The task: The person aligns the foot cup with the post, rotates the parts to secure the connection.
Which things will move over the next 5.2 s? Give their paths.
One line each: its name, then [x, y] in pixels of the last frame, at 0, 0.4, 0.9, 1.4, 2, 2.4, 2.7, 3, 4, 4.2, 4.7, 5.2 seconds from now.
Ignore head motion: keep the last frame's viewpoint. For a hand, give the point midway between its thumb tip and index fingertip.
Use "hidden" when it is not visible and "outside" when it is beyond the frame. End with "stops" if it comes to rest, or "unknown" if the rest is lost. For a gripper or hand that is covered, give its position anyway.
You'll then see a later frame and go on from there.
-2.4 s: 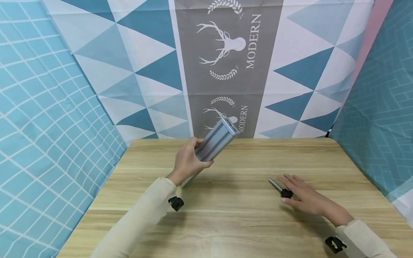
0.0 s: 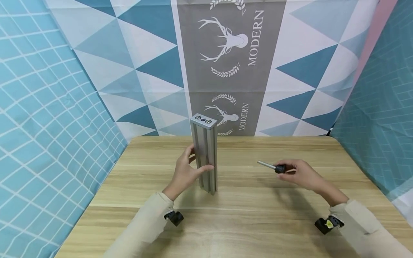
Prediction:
silver aluminum post: [205, 155] [206, 155] [208, 156] [213, 158] [216, 157] stops
black foot cup with threaded stem: [276, 168] [271, 147] [269, 136] [265, 128] [263, 117] [249, 109] [241, 105] [236, 103] [217, 100] stops
left hand: [203, 155] [202, 156] [204, 160] [208, 163] stops
right hand: [273, 172] [269, 151] [270, 139] [267, 130] [266, 115] [253, 106] [243, 99] [237, 98] [210, 93] [205, 94] [204, 94] [208, 94]

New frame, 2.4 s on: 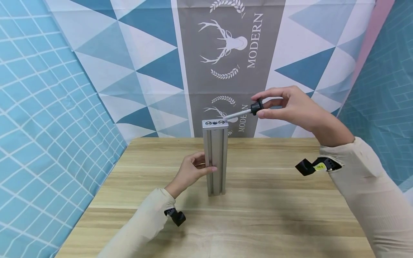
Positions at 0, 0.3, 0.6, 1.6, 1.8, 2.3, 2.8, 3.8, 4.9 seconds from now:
black foot cup with threaded stem: [249, 110] [241, 106] [236, 105] [217, 101] stops
right hand: [253, 107] [243, 101] [237, 100] [211, 95] [206, 96] [205, 95] [208, 95] [210, 91] [207, 92]

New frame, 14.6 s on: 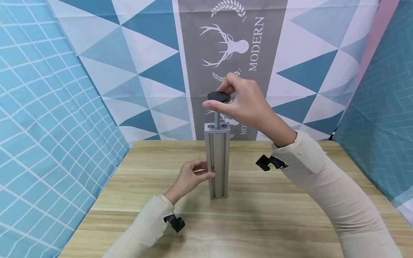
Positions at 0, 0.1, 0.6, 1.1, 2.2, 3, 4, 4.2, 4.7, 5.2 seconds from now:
silver aluminum post: [218, 162] [218, 162] [218, 162] [218, 162] [218, 162] [218, 161] [208, 159] [202, 162] [204, 170] [204, 170]
black foot cup with threaded stem: [218, 104] [218, 104] [215, 105] [217, 104] [217, 104] [218, 105] [222, 96] [229, 106] [245, 125] [247, 128]
left hand: [210, 170] [211, 170] [210, 170] [210, 170] [215, 167] [216, 167] [203, 167] [196, 170] [196, 177] [195, 177]
right hand: [210, 100] [210, 101] [207, 99] [209, 100] [214, 97] [230, 99] [240, 97] [244, 103] [248, 115] [249, 122]

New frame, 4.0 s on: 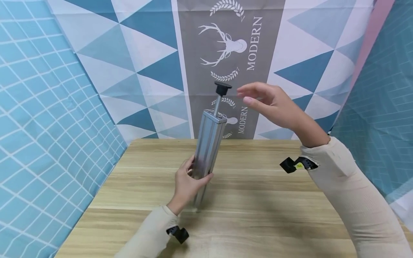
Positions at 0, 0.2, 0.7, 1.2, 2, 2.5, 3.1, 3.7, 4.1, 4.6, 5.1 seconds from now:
silver aluminum post: [206, 158] [200, 160] [202, 168] [202, 168] [203, 168] [203, 169] [204, 168] [206, 171] [206, 170] [203, 167] [202, 165]
black foot cup with threaded stem: [221, 95] [227, 105] [242, 123] [245, 127] [246, 129] [246, 129] [248, 133] [254, 144] [255, 143] [250, 136] [250, 136]
left hand: [201, 165] [194, 168] [194, 175] [193, 175] [196, 172] [197, 172] [197, 172] [198, 174] [198, 174] [195, 172] [195, 171]
right hand: [238, 96] [242, 101] [246, 114] [247, 121] [247, 123] [246, 124] [249, 128] [251, 132] [255, 141] [251, 132] [253, 134]

